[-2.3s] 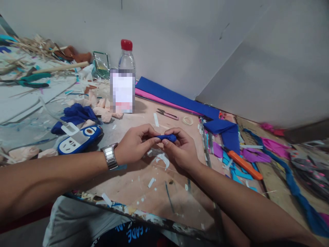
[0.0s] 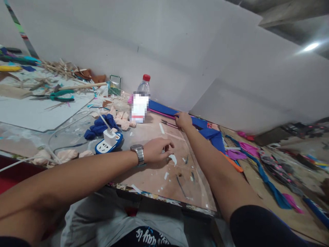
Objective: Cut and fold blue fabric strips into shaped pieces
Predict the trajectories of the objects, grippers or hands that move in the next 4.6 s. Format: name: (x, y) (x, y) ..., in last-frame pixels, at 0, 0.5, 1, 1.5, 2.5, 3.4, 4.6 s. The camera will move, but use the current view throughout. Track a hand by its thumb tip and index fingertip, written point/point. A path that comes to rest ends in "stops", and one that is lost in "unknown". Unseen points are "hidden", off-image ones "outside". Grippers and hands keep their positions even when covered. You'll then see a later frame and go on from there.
long wide blue fabric strip: (172, 112) (177, 108) (193, 128) (176, 153) (165, 164) (168, 169) (168, 169)
left hand: (172, 154)/(173, 149) (173, 153)/(174, 149) (167, 139)/(165, 138) (177, 141)/(175, 141) (171, 137)/(170, 131) (173, 147)/(171, 136) (171, 142)/(169, 139)
right hand: (176, 117)/(175, 115) (195, 109)/(194, 107) (208, 123)/(207, 123) (185, 138)/(184, 133) (178, 138)/(177, 138) (174, 151)/(167, 149) (182, 150)/(179, 150)

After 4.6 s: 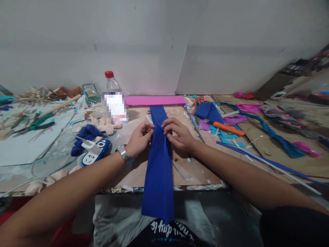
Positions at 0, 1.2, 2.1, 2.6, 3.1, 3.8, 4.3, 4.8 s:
long wide blue fabric strip: (160, 158) hidden (157, 132) (158, 130) (158, 134) (154, 130) (158, 134) (160, 133)
pink thread snips: hidden hidden hidden hidden hidden (169, 118) (181, 123) (186, 121)
left hand: (156, 131)/(154, 129) (155, 131)/(153, 121) (152, 126)/(150, 123) (148, 126)/(146, 122) (157, 130)/(156, 124) (149, 126)/(146, 116) (157, 130)/(156, 124) (156, 132)/(153, 121)

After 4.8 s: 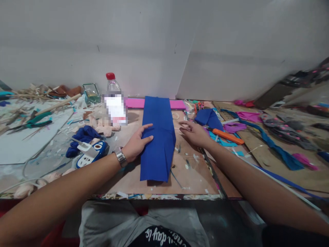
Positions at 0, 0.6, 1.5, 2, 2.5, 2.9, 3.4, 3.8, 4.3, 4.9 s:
long wide blue fabric strip: (158, 138) (159, 138) (161, 132) (162, 129) (163, 127) (159, 120) (150, 115) (150, 117) (153, 118) (154, 120)
pink thread snips: (186, 126) (187, 123) (185, 124) (190, 122) (190, 122) (185, 130) (162, 158) (166, 157) (166, 158) (168, 155)
left hand: (155, 137)/(152, 125) (155, 144)/(158, 130) (152, 133)/(150, 124) (153, 137)/(146, 124) (155, 136)/(152, 125) (150, 131)/(147, 121) (146, 128)/(135, 113) (145, 127)/(134, 114) (149, 132)/(140, 117) (146, 133)/(144, 121)
right hand: (180, 128)/(178, 125) (180, 123)/(177, 126) (176, 134)/(176, 129) (177, 129)/(179, 126) (178, 128)/(180, 126) (187, 120)/(178, 133) (161, 149)/(157, 156) (164, 146)/(160, 157) (165, 146)/(160, 158) (165, 143)/(161, 153)

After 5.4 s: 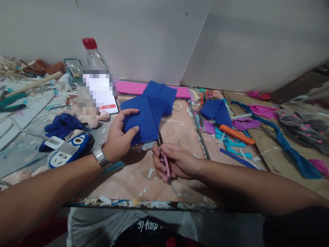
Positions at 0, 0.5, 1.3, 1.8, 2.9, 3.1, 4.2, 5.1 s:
right hand: (160, 144)/(158, 155) (159, 145)/(158, 155) (158, 144)/(159, 155) (158, 145)/(159, 156) (160, 146)/(150, 157) (160, 146)/(152, 158) (158, 145)/(155, 157) (160, 144)/(151, 159)

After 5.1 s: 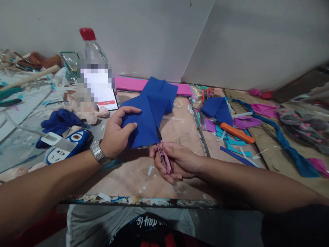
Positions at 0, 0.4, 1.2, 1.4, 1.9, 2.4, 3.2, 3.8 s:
pink thread snips: (163, 153) (161, 150) (161, 149) (160, 148) (162, 148) (163, 149) (164, 148) (164, 146)
right hand: (161, 141)/(152, 156) (161, 149)/(155, 159) (158, 147)/(150, 160) (159, 147)/(153, 157) (160, 146)/(155, 157) (160, 142)/(157, 155) stops

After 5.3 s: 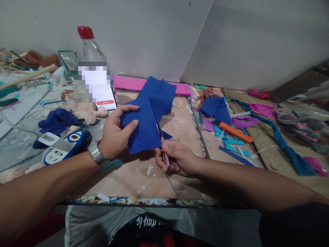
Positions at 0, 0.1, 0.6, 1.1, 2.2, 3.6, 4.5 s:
long wide blue fabric strip: (148, 114) (148, 114) (148, 114) (149, 116) (149, 117) (151, 121) (149, 124)
left hand: (138, 120)/(138, 109) (138, 120)/(138, 109) (138, 121)/(139, 110) (139, 122)/(140, 112) (138, 119)/(138, 108) (143, 118)/(134, 104) (137, 123)/(143, 122)
right hand: (161, 142)/(158, 154) (161, 142)/(158, 154) (162, 142)/(158, 154) (162, 141)/(161, 153) (162, 141)/(161, 151) (159, 147)/(157, 154) (158, 151)/(158, 160)

